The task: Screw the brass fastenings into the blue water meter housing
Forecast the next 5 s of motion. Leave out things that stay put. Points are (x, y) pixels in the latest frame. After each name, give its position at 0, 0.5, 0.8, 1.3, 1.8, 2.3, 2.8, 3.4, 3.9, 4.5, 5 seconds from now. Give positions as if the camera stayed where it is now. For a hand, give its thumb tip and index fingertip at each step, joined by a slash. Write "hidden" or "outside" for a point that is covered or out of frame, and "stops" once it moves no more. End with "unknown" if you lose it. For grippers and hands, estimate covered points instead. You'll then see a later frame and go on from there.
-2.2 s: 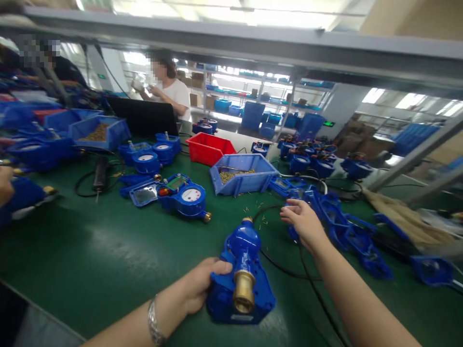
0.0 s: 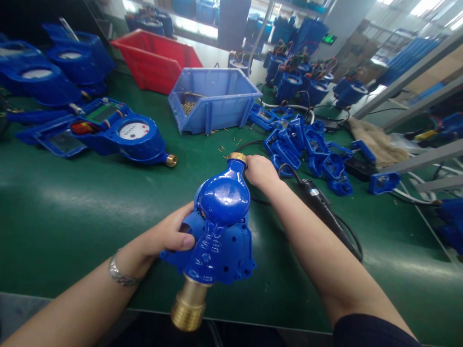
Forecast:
blue water meter with brass fittings: (215, 231) (216, 224) (215, 226) (215, 224) (215, 222) (215, 217) (213, 211) (213, 207) (213, 206) (214, 206) (220, 214)
black electric screwdriver: (322, 209) (322, 209) (322, 209) (322, 209) (322, 209) (322, 209) (322, 209) (322, 209) (322, 209) (322, 209) (328, 218)
small brass screw: hidden hidden (251, 194) (260, 236) (254, 263) (246, 250) (265, 257) (232, 244) hidden hidden hidden
left hand: (198, 240)/(219, 212) (197, 237)/(216, 210) (198, 238)/(218, 209) (197, 235)/(217, 211) (201, 231)/(216, 209) (202, 230)/(218, 213) (202, 218)/(212, 211) (216, 212)/(216, 213) (218, 212)/(219, 210) (220, 213)/(222, 215) (212, 212)/(217, 214)
right hand: (242, 166)/(246, 165) (245, 180)/(244, 179) (251, 192)/(255, 188) (259, 236)/(259, 231) (257, 269)/(256, 267) (251, 260)/(242, 256) (262, 265)/(273, 262) (231, 245)/(237, 243) (228, 235)/(232, 235) (220, 246)/(229, 234) (316, 215)/(328, 199)

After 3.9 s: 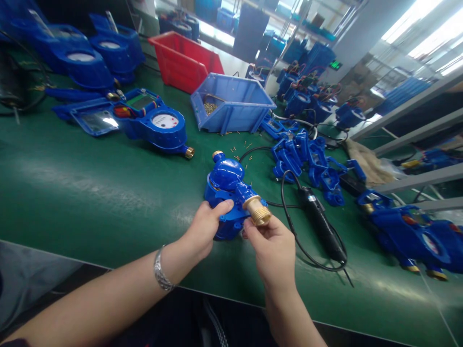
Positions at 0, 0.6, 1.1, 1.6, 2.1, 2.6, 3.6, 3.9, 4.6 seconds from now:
blue water meter with brass fittings: (230, 196) (231, 195) (235, 203) (242, 208) (242, 206) (241, 209) (242, 211) stops
black electric screwdriver: (323, 225) (323, 225) (323, 222) (422, 213) (361, 156) (333, 158) (366, 212) (365, 218) (327, 218)
left hand: (236, 200)/(233, 200) (238, 201)/(236, 204) (231, 199)/(231, 203) (236, 205)/(238, 207) (236, 203)/(239, 204) (237, 204)/(236, 202) (236, 207)/(241, 211) (235, 206)/(239, 209) (235, 209)/(235, 205)
right hand: (243, 220)/(245, 222) (238, 227)/(243, 220) (312, 219)/(324, 206) outside (324, 166)/(342, 142) (293, 172)/(304, 160) (380, 203)/(401, 164) (348, 212)/(372, 183) (317, 213)/(333, 199)

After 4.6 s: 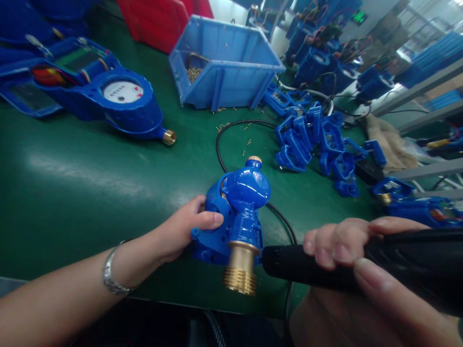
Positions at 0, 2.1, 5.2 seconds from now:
left hand: (224, 217)/(227, 206) (221, 217)/(224, 204) (218, 206)/(219, 209)

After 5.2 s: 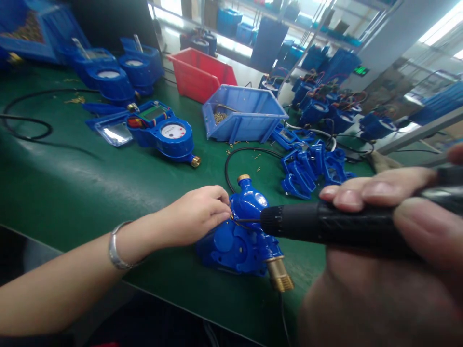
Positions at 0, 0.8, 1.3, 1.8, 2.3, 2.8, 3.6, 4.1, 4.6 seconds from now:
blue water meter with brass fittings: (245, 234) (246, 231) (246, 233) (251, 240) (255, 248) (253, 228) (243, 251) (247, 271) (253, 268)
black electric screwdriver: (369, 220) (309, 173) (302, 181) (337, 177) (349, 231) (353, 252) (355, 264) stops
left hand: (230, 215)/(230, 220) (230, 235)/(224, 214) (230, 236)/(222, 214) (235, 247)/(222, 219) (242, 263)/(222, 227) (316, 338)/(314, 279) (243, 273)/(251, 266) (242, 280)/(237, 260) (262, 309)/(263, 290)

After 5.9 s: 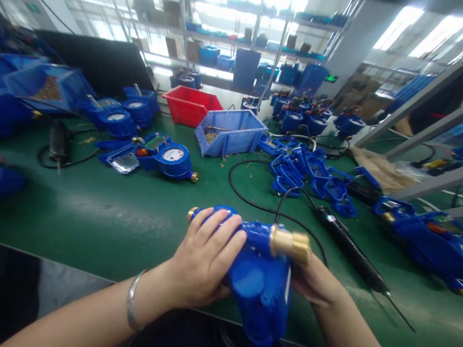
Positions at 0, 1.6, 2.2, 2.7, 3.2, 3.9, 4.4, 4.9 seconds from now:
blue water meter with brass fittings: (250, 265) hidden hidden (162, 200) (162, 200) hidden hidden hidden
blue water meter with exposed LCD: (427, 241) hidden (423, 247) (334, 251) (246, 249) (245, 234) (260, 257) (290, 303)
blue cover with clear window: hidden hidden hidden hidden hidden (291, 174) (308, 206) (298, 260)

